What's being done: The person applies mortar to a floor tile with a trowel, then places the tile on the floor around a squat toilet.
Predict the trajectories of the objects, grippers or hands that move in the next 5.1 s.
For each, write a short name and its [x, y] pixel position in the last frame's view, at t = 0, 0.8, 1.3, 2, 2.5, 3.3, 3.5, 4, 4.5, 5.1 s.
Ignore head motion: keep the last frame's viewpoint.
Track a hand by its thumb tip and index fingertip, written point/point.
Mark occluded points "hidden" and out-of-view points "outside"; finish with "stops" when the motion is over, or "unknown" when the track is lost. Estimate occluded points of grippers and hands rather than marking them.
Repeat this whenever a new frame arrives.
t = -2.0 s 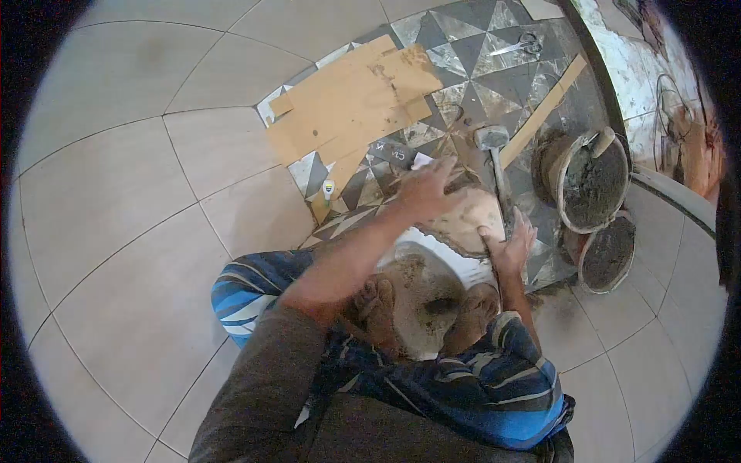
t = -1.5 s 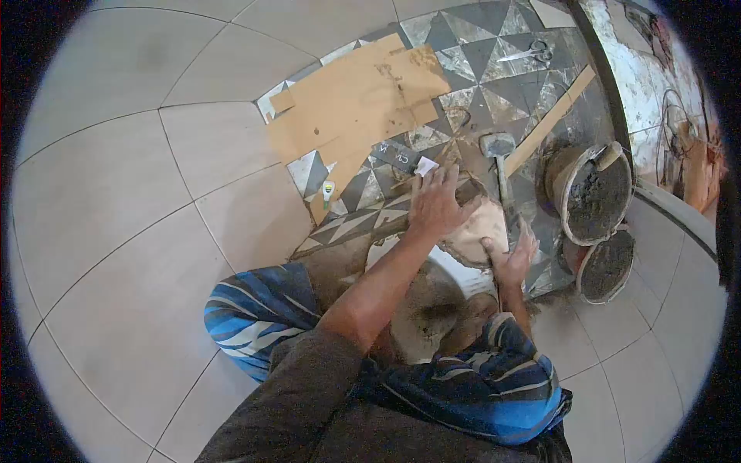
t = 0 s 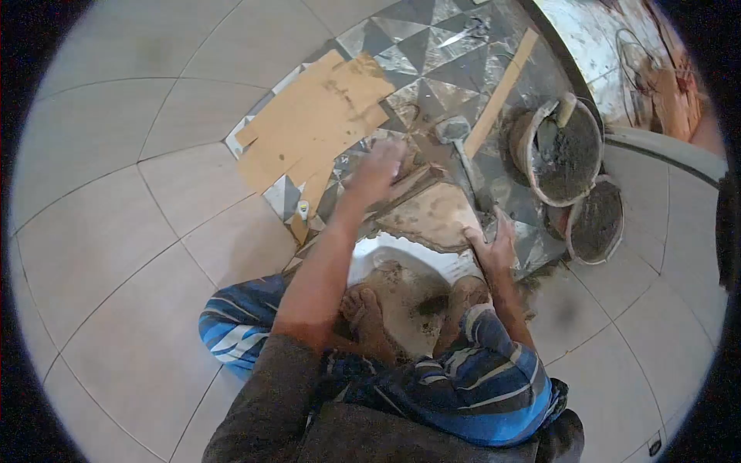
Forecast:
left hand: [402, 162]/[394, 146] [444, 173]/[415, 157] [442, 173]/[416, 160] [443, 175]/[418, 161] [438, 173]/[418, 161] [429, 168]/[418, 157] [435, 168]/[417, 157] [458, 188]/[436, 160] stops
right hand: [466, 234]/[498, 207] [461, 231]/[491, 208] [460, 233]/[492, 208] [463, 231]/[495, 209] [460, 231]/[496, 207] [460, 233]/[499, 206] [462, 232]/[504, 205] [463, 235]/[503, 210] [475, 253]/[509, 231] [476, 251]/[511, 229]

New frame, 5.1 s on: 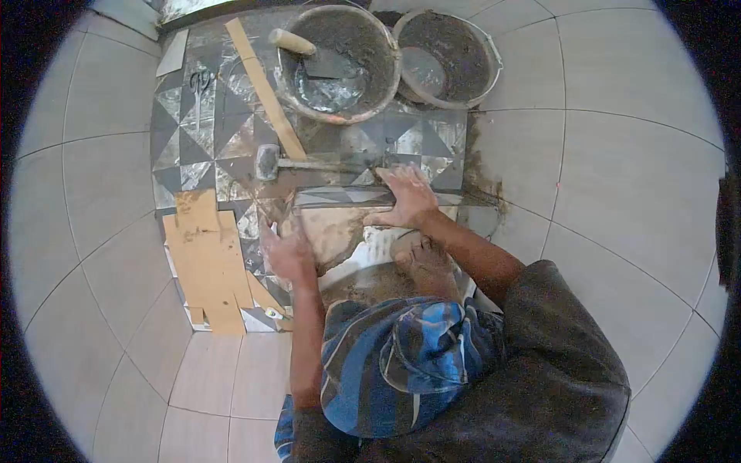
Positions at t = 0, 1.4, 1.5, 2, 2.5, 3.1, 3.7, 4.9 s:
left hand: [295, 210]/[263, 216] [295, 213]/[260, 217] [297, 212]/[259, 214] [296, 214]/[248, 216] [293, 215]/[245, 222] [293, 215]/[243, 224] [260, 229]/[249, 228] [253, 320]/[236, 304]
right hand: [369, 223]/[380, 167] [336, 213]/[348, 154] [321, 213]/[330, 155] [317, 213]/[328, 156] [318, 215]/[328, 157] [308, 216]/[316, 159] [319, 213]/[329, 159] [339, 192]/[337, 160]

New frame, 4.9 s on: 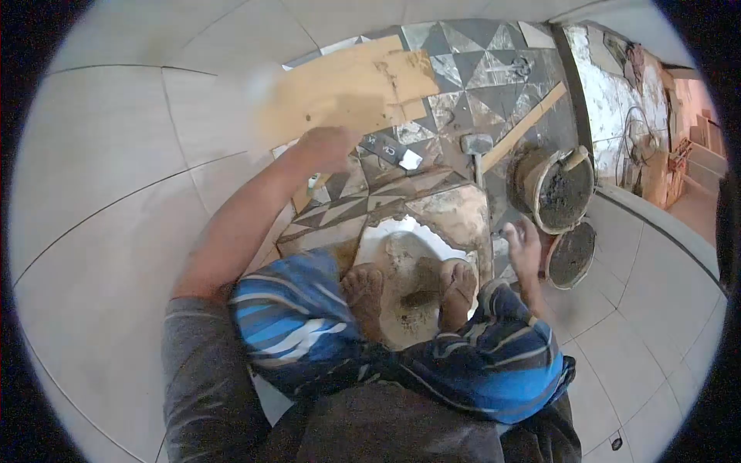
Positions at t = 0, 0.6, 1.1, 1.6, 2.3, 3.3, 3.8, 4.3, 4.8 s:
left hand: [353, 171]/[355, 144] [435, 197]/[468, 167] [453, 215]/[497, 197] [446, 219]/[495, 193] [435, 209]/[481, 185] [475, 185]/[477, 151] [466, 172]/[452, 152] [465, 165]/[454, 158] [461, 158]/[450, 146]
right hand: [509, 227]/[521, 217] [501, 321]/[505, 322] [478, 317]/[489, 315] [491, 310]/[489, 304] [510, 306]/[507, 301] [509, 262]/[513, 256] [473, 201]/[494, 184] [494, 184]/[498, 179] [510, 142]/[507, 140]

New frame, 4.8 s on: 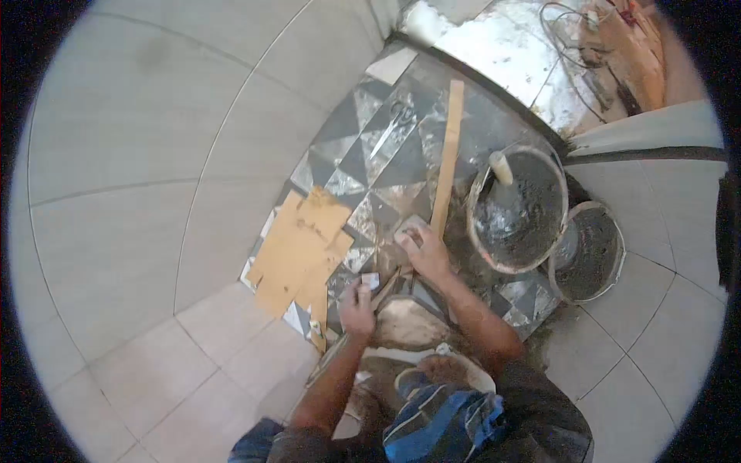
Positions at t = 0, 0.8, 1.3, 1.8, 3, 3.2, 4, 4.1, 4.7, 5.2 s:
cut tile piece with ribbed terracotta back: [391, 65] [391, 65] [395, 64] [397, 72] [431, 256] [444, 286] [390, 295] [391, 297] [381, 301] [399, 269]
left hand: [364, 287]/[355, 278] [96, 136]/[81, 98] [109, 139]/[91, 90] [111, 148]/[91, 102] [323, 211]/[313, 173] [395, 252]/[419, 247] [371, 301]/[383, 292] [373, 303]/[386, 293] [360, 312]/[377, 304] [372, 257]/[396, 278]
right hand: [400, 236]/[407, 227] [378, 88]/[388, 69] [379, 102]/[381, 71] [372, 102]/[378, 80] [440, 257]/[439, 242] [457, 283]/[454, 279] [462, 417]/[470, 419] [461, 406]/[468, 407] [433, 238]/[445, 241] [407, 393]/[417, 383]

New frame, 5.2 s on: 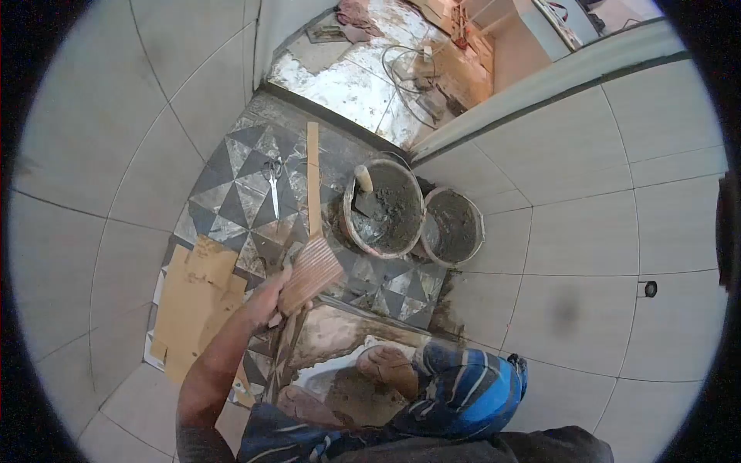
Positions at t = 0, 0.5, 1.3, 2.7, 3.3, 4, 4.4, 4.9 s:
cut tile piece with ribbed terracotta back: [309, 273] [324, 254] [334, 268] [342, 272] [334, 286] [334, 281] [335, 286] [339, 280]
left hand: [286, 265]/[310, 281] [301, 251]/[324, 260] [306, 261]/[330, 271] [317, 267]/[334, 277] [317, 278]/[330, 285] [312, 276]/[331, 286] [320, 281]/[333, 292] [324, 277]/[340, 290]
right hand: [370, 377]/[370, 370] [712, 153]/[704, 133] [676, 215]/[677, 194] [672, 233]/[681, 217] [659, 239]/[670, 225] [425, 347]/[422, 328] [374, 375]/[366, 364] [373, 367]/[371, 361]

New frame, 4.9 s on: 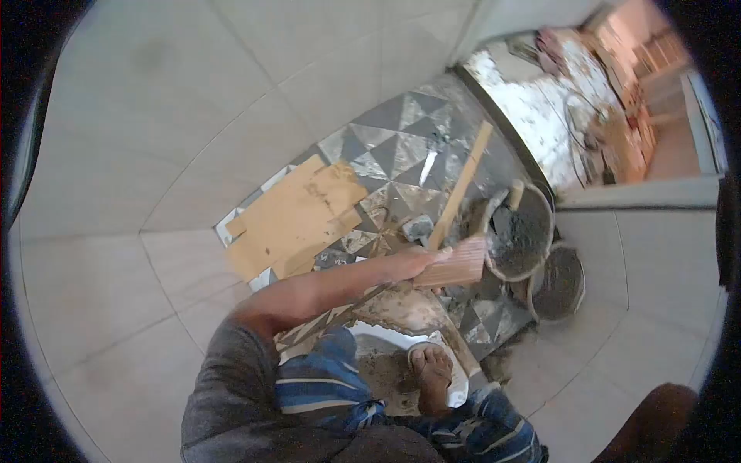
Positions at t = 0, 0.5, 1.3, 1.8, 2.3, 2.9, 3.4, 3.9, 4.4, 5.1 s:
cut tile piece with ribbed terracotta back: [455, 264] [427, 250] [492, 181] [485, 181] [485, 181] [521, 228] [525, 231] [508, 224] [489, 222] [497, 247]
wooden-handled trowel: [511, 210] [511, 210] [515, 241] [502, 232] [497, 248] [533, 254] [533, 264] [526, 245] [533, 261] [543, 237]
left hand: [446, 252]/[448, 274] [413, 232]/[423, 254] [494, 189]/[489, 187] [492, 190]/[483, 183] [484, 186]/[479, 179] [515, 220]/[516, 216] [519, 226]/[522, 222] [497, 213]/[513, 221] [471, 209]/[491, 219] [483, 228]/[497, 241]
right hand: [419, 362]/[421, 356] [554, 178]/[547, 181] [522, 269]/[524, 267] [507, 242]/[507, 243] [513, 270]/[513, 268] [537, 293]/[548, 282] [536, 300]/[542, 295] [552, 288]/[538, 296] [550, 296]/[545, 304] [567, 272]/[562, 281]

